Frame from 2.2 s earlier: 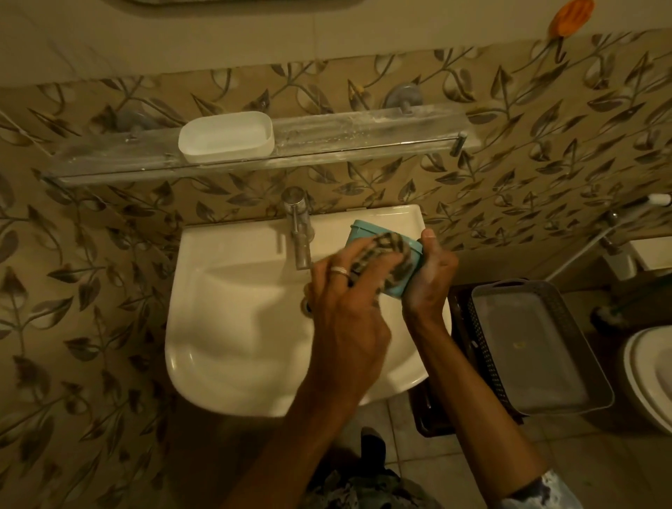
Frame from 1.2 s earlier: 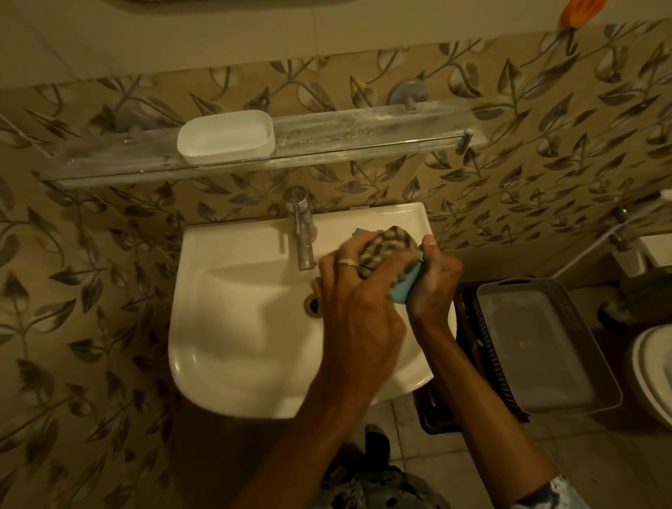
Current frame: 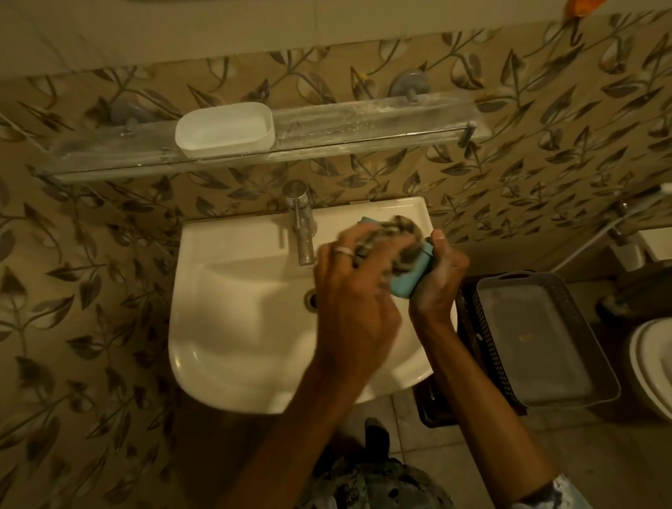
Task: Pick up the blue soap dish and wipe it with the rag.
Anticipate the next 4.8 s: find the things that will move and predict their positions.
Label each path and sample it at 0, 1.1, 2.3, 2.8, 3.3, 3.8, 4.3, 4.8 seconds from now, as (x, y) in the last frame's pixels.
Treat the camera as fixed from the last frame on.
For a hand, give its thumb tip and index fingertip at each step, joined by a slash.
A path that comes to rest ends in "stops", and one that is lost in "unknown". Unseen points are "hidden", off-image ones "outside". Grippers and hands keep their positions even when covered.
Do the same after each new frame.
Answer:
blue plastic soap dish: (397, 260) (368, 261) (375, 235) (366, 220) (377, 232) (398, 236) (383, 245) (380, 240)
checkered rag: (388, 246) (308, 283) (384, 225) (420, 235) (383, 226) (295, 226) (364, 309) (322, 265)
left hand: (382, 268)/(395, 233) (297, 267)/(299, 234) (385, 256)/(395, 216) (434, 270)/(442, 227) (395, 256)/(400, 217) (286, 220)/(296, 186) (342, 277)/(349, 257) (317, 247)/(321, 213)
right hand: (439, 229)/(409, 255) (419, 256)/(405, 241) (430, 214)/(409, 237) (428, 214)/(410, 236) (431, 211)/(412, 238) (459, 218)/(435, 240) (447, 219)/(409, 220) (417, 250)/(401, 237)

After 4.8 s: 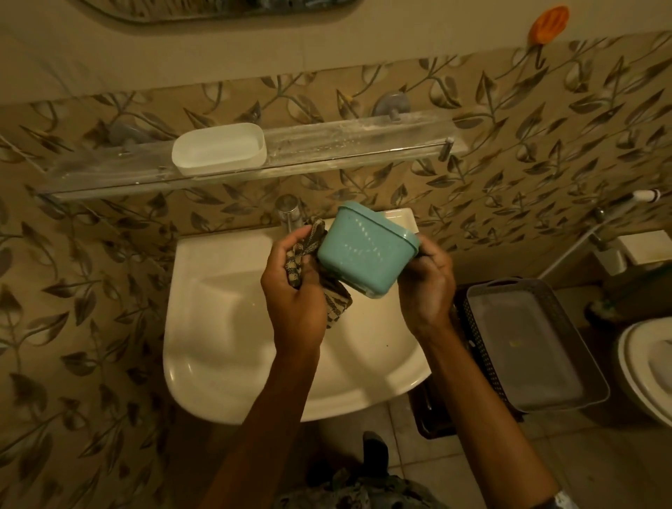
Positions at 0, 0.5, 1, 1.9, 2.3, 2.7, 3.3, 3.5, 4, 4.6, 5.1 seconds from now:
blue plastic soap dish: (368, 249) (375, 247) (373, 249) (364, 232) (385, 247) (373, 245) (379, 245) (394, 243) (378, 266) (380, 263) (368, 276)
checkered rag: (313, 273) (324, 276) (316, 245) (406, 250) (355, 234) (324, 213) (323, 217) (269, 219) (271, 242) (380, 270) (334, 221)
left hand: (309, 256)/(311, 224) (317, 262)/(319, 229) (316, 241)/(315, 209) (413, 278)/(424, 244) (366, 248)/(372, 217) (317, 230)/(331, 193) (318, 243)/(344, 198) (261, 235)/(272, 198) (259, 223)/(254, 205) (364, 286)/(379, 233) (317, 247)/(321, 193)
right hand: (403, 257)/(388, 245) (419, 221)/(396, 232) (418, 214)/(394, 239) (411, 219)/(396, 224) (424, 208)/(400, 232) (422, 208)/(397, 236) (430, 212)/(407, 233) (454, 211)/(411, 213) (411, 237)/(381, 229) (420, 231)/(380, 226) (402, 240)/(369, 233)

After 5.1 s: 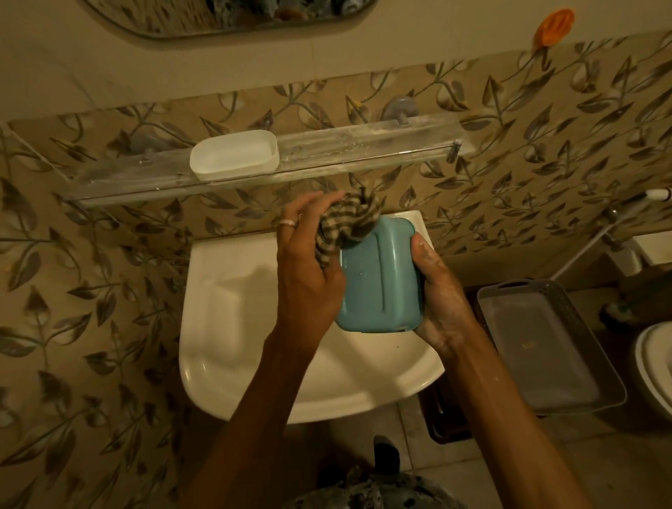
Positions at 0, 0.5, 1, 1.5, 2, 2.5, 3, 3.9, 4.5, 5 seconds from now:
blue plastic soap dish: (379, 275) (387, 264) (409, 268) (398, 279) (389, 285) (400, 287) (384, 300) (390, 255) (389, 249) (377, 276)
checkered rag: (345, 221) (392, 295) (384, 295) (367, 256) (352, 241) (401, 304) (370, 256) (399, 262) (369, 289) (354, 227)
left hand: (329, 247)/(333, 194) (370, 309)/(384, 260) (365, 319)/(384, 268) (353, 273)/(366, 234) (343, 257)/(345, 219) (383, 311)/(406, 278) (353, 274)/(369, 232) (384, 277)/(397, 229) (347, 312)/(366, 256) (349, 235)/(357, 197)
right hand: (412, 239)/(379, 234) (427, 240)/(389, 237) (448, 243)/(416, 239) (438, 253)/(406, 248) (425, 254)/(396, 250) (435, 259)/(403, 261) (409, 266)/(384, 267) (431, 233)/(394, 225) (433, 229)/(401, 220) (407, 250)/(378, 242)

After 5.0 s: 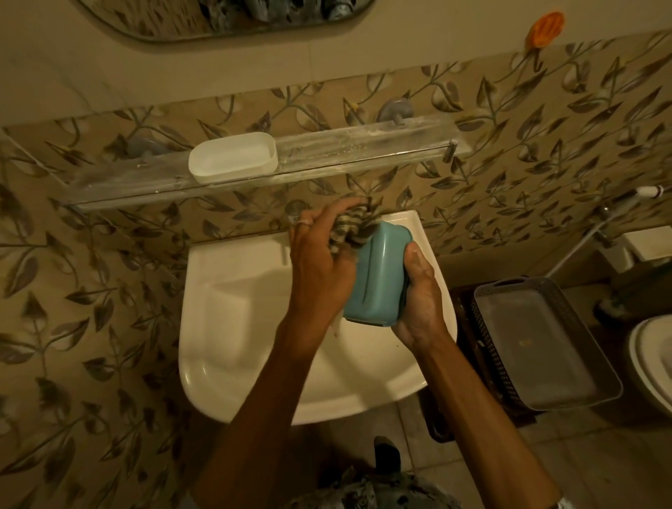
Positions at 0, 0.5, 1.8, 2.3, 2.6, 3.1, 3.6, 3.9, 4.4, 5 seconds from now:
blue plastic soap dish: (377, 275) (400, 257) (352, 284) (384, 286) (380, 294) (368, 296) (377, 299) (387, 304) (375, 299) (388, 309)
checkered rag: (354, 227) (361, 349) (316, 349) (296, 310) (330, 282) (368, 276) (390, 287) (380, 295) (405, 316) (377, 300)
left hand: (350, 235)/(357, 198) (349, 352)/(377, 321) (314, 290)/(328, 287) (291, 285)/(286, 266) (350, 281)/(303, 237) (371, 282)/(354, 266) (385, 291)/(385, 282) (372, 301)/(360, 281) (408, 325)/(404, 319) (378, 308)/(358, 290)
right hand: (407, 249)/(378, 242) (443, 237)/(414, 229) (420, 263)/(428, 238) (437, 258)/(398, 261) (421, 262)/(398, 252) (412, 268)/(387, 262) (418, 266)/(388, 275) (424, 275)/(402, 273) (425, 277)/(401, 276) (430, 285)/(406, 279)

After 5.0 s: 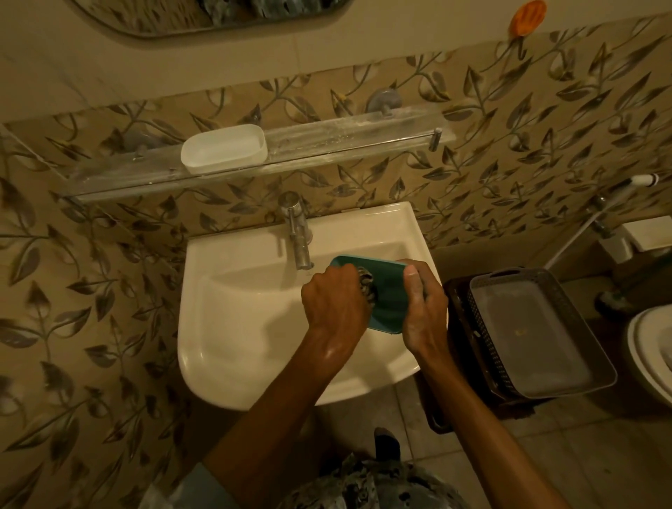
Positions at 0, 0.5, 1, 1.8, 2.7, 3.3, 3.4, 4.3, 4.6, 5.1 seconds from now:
blue plastic soap dish: (374, 293) (363, 286) (380, 300) (365, 289) (375, 282) (369, 277) (373, 275) (368, 268) (373, 260) (365, 252)
checkered rag: (365, 285) (399, 279) (392, 321) (386, 300) (412, 312) (406, 307) (409, 307) (377, 299) (384, 312) (378, 300)
left hand: (367, 293)/(347, 276) (406, 281)/(406, 289) (378, 323)/(398, 302) (398, 296)/(402, 292) (398, 318)/(417, 296) (399, 315)/(413, 293) (407, 330)/(414, 290) (381, 324)/(394, 289) (382, 295)/(403, 272) (372, 300)/(379, 271)
right hand: (413, 269)/(392, 265) (412, 258)/(392, 279) (413, 265)/(389, 275) (403, 254)/(386, 274) (417, 250)/(396, 260) (413, 245)/(391, 257) (417, 243)/(394, 252) (393, 250)/(367, 254) (396, 248)/(373, 251) (385, 240)/(371, 234)

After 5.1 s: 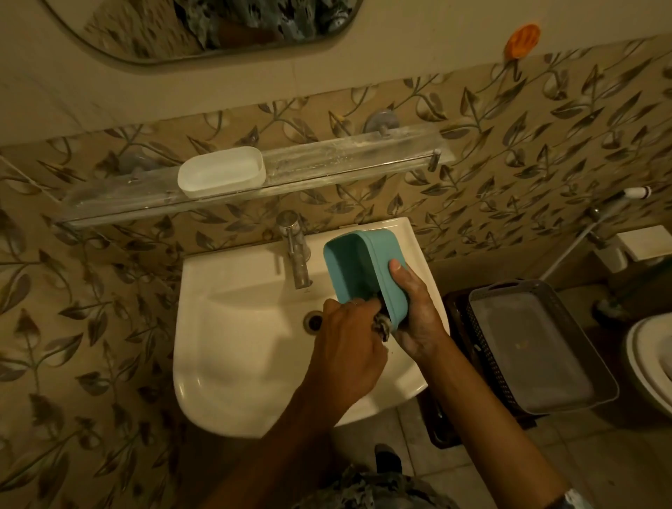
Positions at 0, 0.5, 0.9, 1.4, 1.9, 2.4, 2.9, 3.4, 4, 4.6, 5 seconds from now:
blue plastic soap dish: (366, 276) (370, 280) (367, 274) (362, 282) (365, 280) (373, 283) (379, 292) (379, 290) (388, 294) (385, 279) (387, 274)
checkered rag: (380, 324) (372, 316) (379, 326) (363, 324) (366, 339) (345, 309) (351, 307) (403, 328) (394, 319) (377, 298) (386, 317)
left hand: (374, 325)/(381, 295) (361, 333)/(382, 311) (374, 319)/(397, 287) (357, 330)/(375, 307) (375, 319)/(393, 291) (340, 324)/(365, 294) (336, 327)/(372, 296) (392, 330)/(415, 293) (384, 323)/(396, 287) (363, 312)/(380, 276) (416, 336)/(421, 291)
right hand: (387, 264)/(372, 256) (390, 267)/(374, 260) (385, 263)/(370, 254) (377, 273)/(368, 264) (381, 269)/(373, 262) (435, 253)/(362, 258) (407, 273)/(360, 260) (419, 275)/(371, 251) (419, 268)/(372, 248) (426, 254)/(378, 234) (417, 261)/(382, 235)

